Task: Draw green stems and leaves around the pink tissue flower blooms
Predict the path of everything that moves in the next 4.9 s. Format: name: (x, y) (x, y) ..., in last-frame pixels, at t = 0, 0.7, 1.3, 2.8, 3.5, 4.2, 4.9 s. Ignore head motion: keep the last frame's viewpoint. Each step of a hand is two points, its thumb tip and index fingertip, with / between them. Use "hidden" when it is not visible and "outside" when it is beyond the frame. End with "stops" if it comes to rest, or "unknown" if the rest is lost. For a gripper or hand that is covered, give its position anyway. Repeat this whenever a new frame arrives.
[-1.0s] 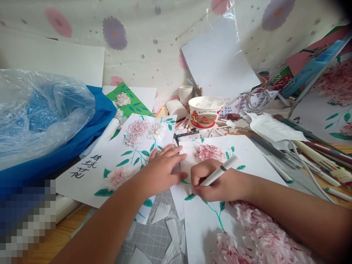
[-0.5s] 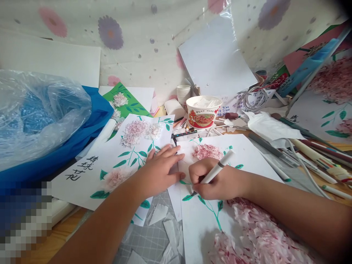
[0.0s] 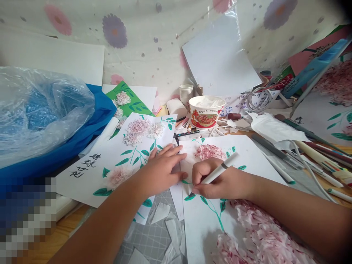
left hand: (186, 174)/(188, 157) (186, 174)/(188, 157) (186, 173)/(188, 157) (182, 165)/(189, 157) stops
right hand: (194, 193)/(202, 193) (193, 191)/(201, 190) (196, 191)/(205, 192) (190, 183)/(194, 182) (195, 178)/(202, 179) (192, 179)/(196, 179) (191, 181)/(195, 181)

